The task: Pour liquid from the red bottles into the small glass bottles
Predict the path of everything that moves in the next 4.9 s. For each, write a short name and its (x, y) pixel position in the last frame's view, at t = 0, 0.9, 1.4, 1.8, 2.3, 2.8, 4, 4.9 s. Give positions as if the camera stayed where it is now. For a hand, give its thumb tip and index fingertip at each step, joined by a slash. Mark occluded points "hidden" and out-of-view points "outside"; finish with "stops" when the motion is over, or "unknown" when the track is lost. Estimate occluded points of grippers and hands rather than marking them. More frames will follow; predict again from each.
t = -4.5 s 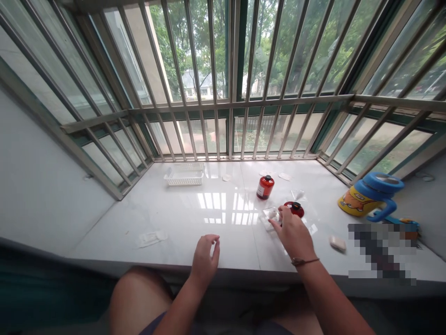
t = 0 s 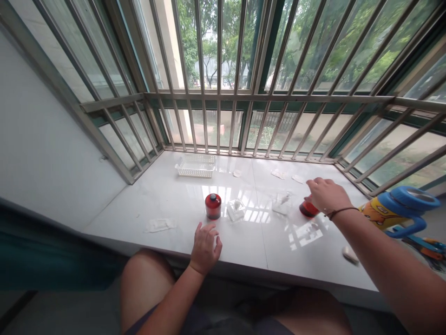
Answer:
small clear square glass bottle: (236, 211) (243, 229) (258, 242) (263, 245) (264, 244) (263, 244) (261, 243) (258, 243)
white pump top: (236, 205) (243, 224) (260, 238) (263, 239) (264, 239) (265, 241) (269, 243) (272, 259)
left hand: (216, 239)/(219, 235) (216, 238)/(219, 235) (224, 238)/(228, 236) (257, 242)/(265, 232) (259, 241)/(269, 233) (260, 240)/(265, 235) (262, 241)/(261, 234) (243, 232)/(242, 223)
right hand: (306, 195)/(307, 187) (238, 236)/(245, 217) (249, 247)/(262, 232) (255, 244)/(262, 232) (257, 244)/(262, 232) (256, 245)/(262, 232) (253, 245)/(262, 232) (249, 246)/(262, 232)

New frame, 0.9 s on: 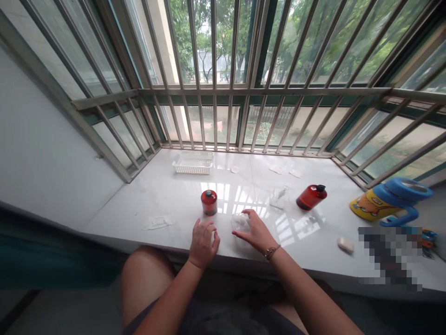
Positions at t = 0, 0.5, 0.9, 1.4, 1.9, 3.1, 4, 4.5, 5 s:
small clear square glass bottle: (240, 224) (256, 236) (261, 239) (261, 238) (260, 238) (258, 237) stops
white pump top: (241, 219) (257, 232) (260, 233) (261, 233) (262, 235) (266, 236) (263, 250) (172, 227) (176, 229)
left hand: (214, 234)/(218, 230) (222, 233)/(226, 231) (255, 236)/(263, 226) (256, 236)/(266, 227) (258, 234)/(263, 230) (260, 235)/(259, 228) (240, 226)/(239, 218) (166, 220)/(169, 215) (194, 210)/(190, 199)
right hand: (236, 231)/(243, 213) (247, 242)/(259, 227) (253, 239)/(260, 226) (255, 238)/(260, 226) (254, 239)/(259, 227) (251, 239)/(260, 227) (247, 241)/(260, 226) stops

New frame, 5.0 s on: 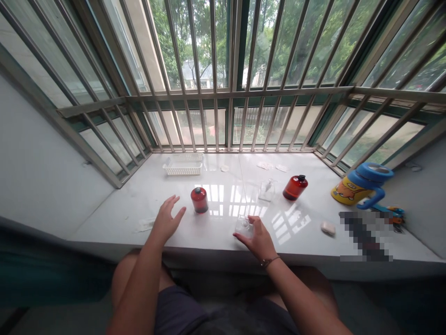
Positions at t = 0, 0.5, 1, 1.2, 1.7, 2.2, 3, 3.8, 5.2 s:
red bottle with white label: (199, 200) (208, 202) (212, 211) stops
black screw cap: (198, 190) (205, 193) (208, 203) stops
left hand: (183, 208)/(179, 198) (207, 193)/(209, 189) (212, 203)/(214, 199) (212, 203)/(214, 200) (213, 202)/(215, 201) (211, 204)/(212, 201) (215, 205)/(211, 201) (215, 205)/(210, 199) (214, 204)/(208, 202)

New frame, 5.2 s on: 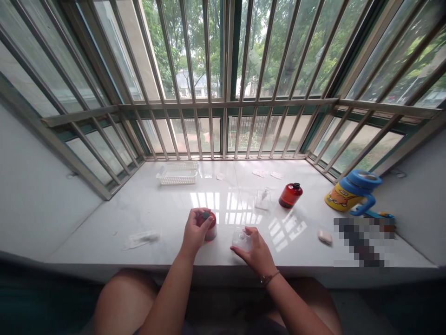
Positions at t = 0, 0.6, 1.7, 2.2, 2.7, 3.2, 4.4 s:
small clear square glass bottle: (241, 240) (242, 240) (242, 240) (242, 239) (244, 241) (244, 241) (226, 244)
red bottle with white label: (209, 226) (207, 225) (207, 224) (208, 224) (209, 225) (252, 268) (261, 241)
black screw cap: (206, 215) (188, 213) (183, 233) stops
left hand: (211, 217)/(204, 215) (193, 216)/(187, 212) (215, 234)/(198, 207) (216, 232)/(199, 208) (218, 233)/(197, 209) (265, 305)/(241, 236) (231, 257)/(220, 230)
right hand: (234, 246)/(245, 229) (234, 246)/(245, 230) (234, 246)/(244, 230) (234, 246)/(245, 230) (235, 248)/(250, 222) (238, 280)/(251, 249) (254, 248)/(265, 230)

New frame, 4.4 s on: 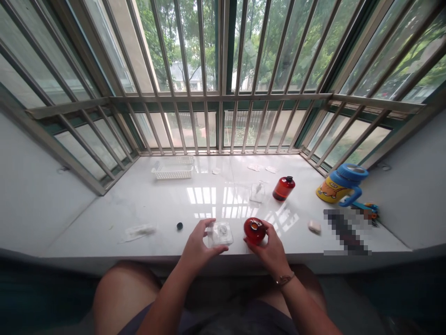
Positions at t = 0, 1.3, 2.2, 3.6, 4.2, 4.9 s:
red bottle with white label: (254, 232) (244, 227) stops
right hand: (247, 238)/(258, 221) (251, 231)/(244, 216) (253, 227)/(239, 216) (254, 225)/(238, 215) (253, 225)/(240, 216) (253, 225)/(242, 216)

